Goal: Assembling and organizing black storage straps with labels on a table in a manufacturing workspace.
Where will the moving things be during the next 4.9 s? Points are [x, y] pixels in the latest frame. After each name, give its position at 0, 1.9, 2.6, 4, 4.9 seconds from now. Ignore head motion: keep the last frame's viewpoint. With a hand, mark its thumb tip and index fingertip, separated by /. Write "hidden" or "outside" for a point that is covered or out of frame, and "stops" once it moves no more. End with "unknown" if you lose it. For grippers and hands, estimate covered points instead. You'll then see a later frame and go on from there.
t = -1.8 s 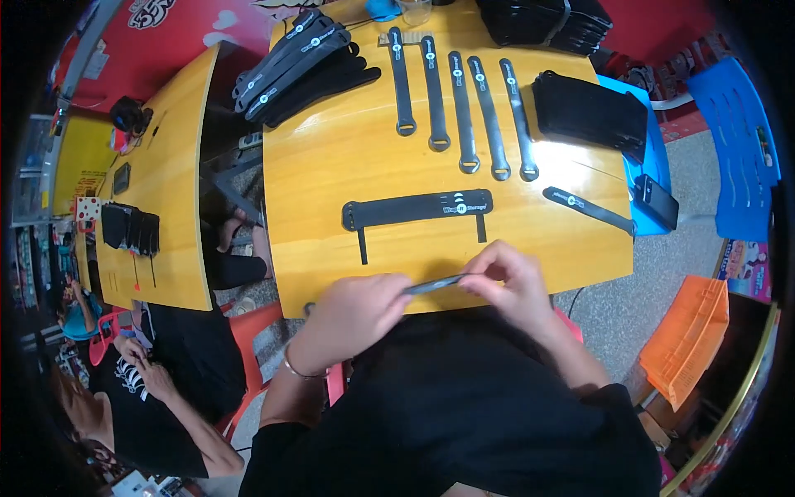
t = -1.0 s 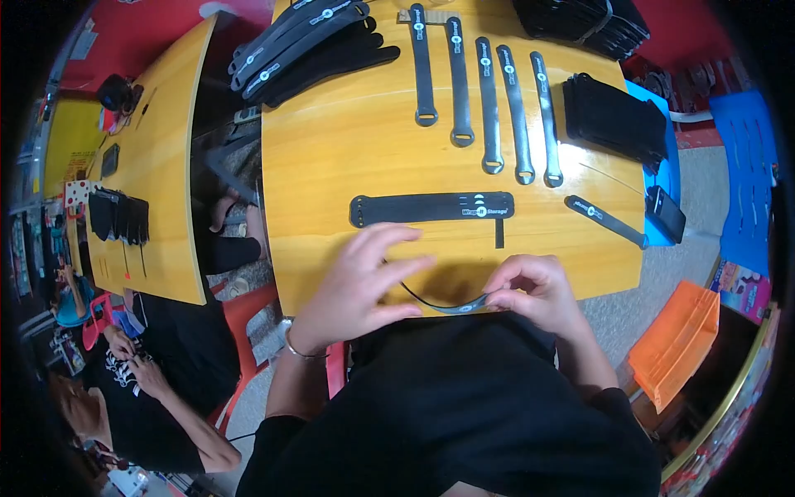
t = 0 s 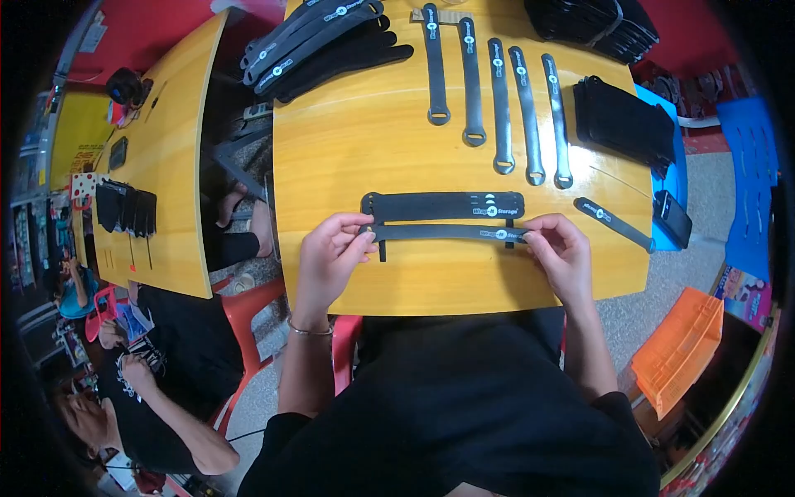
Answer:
left hand: [372, 233]/[374, 221] [370, 214]/[365, 213] [370, 214]/[365, 213] unknown
right hand: [530, 233]/[530, 226] [529, 218]/[532, 214] [528, 218]/[531, 212] [524, 213]/[539, 212] [523, 211]/[538, 213]

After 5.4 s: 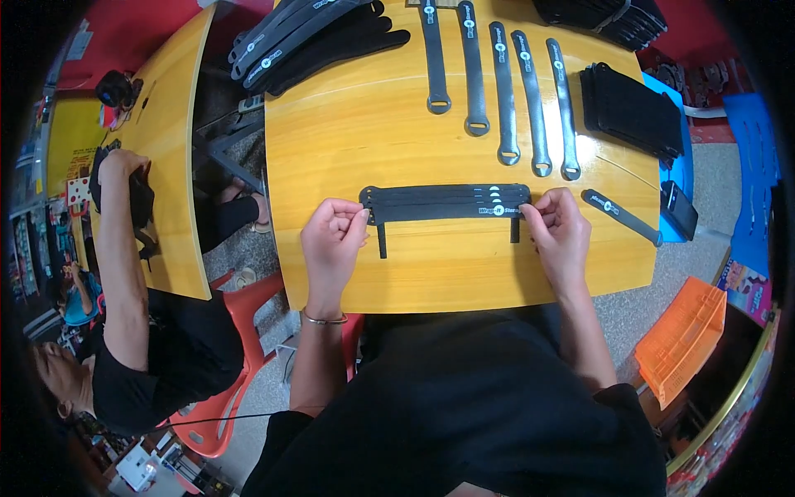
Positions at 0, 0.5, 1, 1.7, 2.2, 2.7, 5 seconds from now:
right hand: [528, 205]/[544, 206] [528, 205]/[544, 206] [528, 205]/[545, 206] [527, 203]/[545, 203] [537, 204]/[548, 202] [548, 221]/[553, 208] unknown

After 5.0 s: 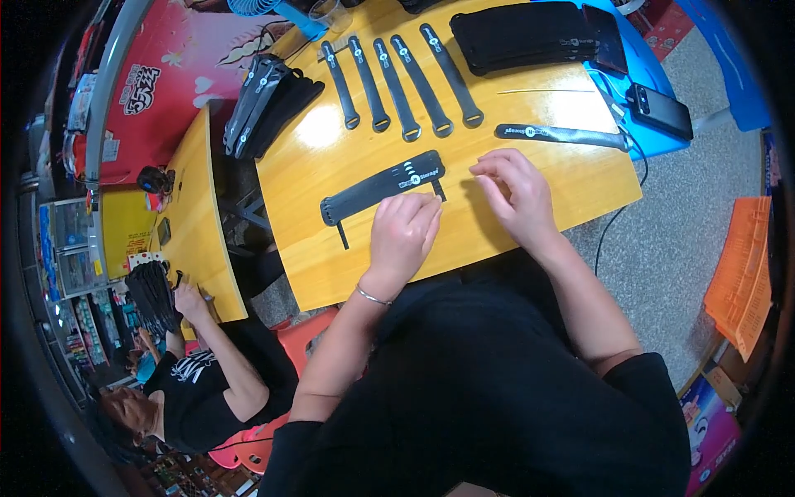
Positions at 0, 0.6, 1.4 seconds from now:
left hand: [440, 211]/[441, 202] [447, 236]/[441, 208] [443, 235]/[441, 228]

